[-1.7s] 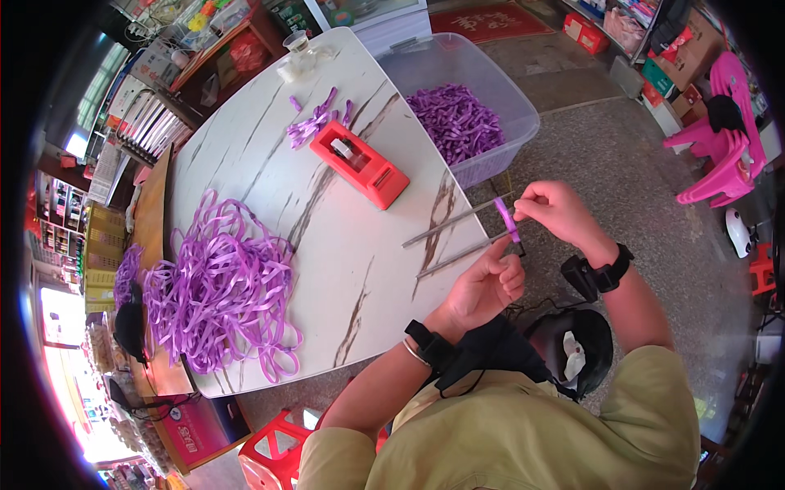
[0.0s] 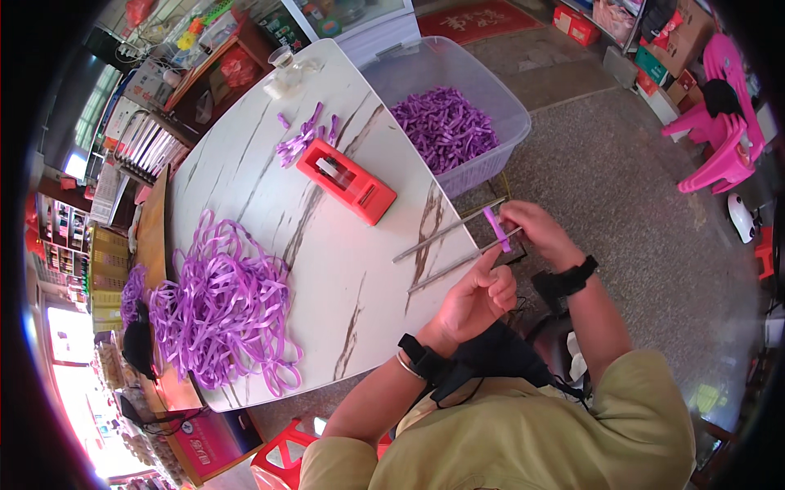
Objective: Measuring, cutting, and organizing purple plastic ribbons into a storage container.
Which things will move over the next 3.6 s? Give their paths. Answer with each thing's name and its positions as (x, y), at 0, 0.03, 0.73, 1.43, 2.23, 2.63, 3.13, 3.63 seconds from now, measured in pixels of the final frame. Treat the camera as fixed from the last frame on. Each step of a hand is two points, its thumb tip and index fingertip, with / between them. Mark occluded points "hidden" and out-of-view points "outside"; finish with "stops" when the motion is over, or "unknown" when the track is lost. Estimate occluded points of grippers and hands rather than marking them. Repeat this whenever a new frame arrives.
small wound purple ribbon bundle: (497, 229) (497, 230) (496, 228) (494, 229) (499, 230) (508, 223) (607, 194) (539, 217)
left hand: (495, 278)/(510, 242) (495, 278)/(509, 242) (494, 277)/(510, 242) (493, 278)/(508, 244) (491, 270)/(511, 258) (494, 273)/(513, 251) (484, 282)/(509, 249) outside
right hand: (503, 209)/(501, 227) (506, 207)/(505, 224) (503, 216)/(509, 226) (495, 223)/(490, 228) (489, 214)/(486, 222) (510, 203)/(507, 211) (607, 185)/(592, 180) (529, 210)/(531, 215)

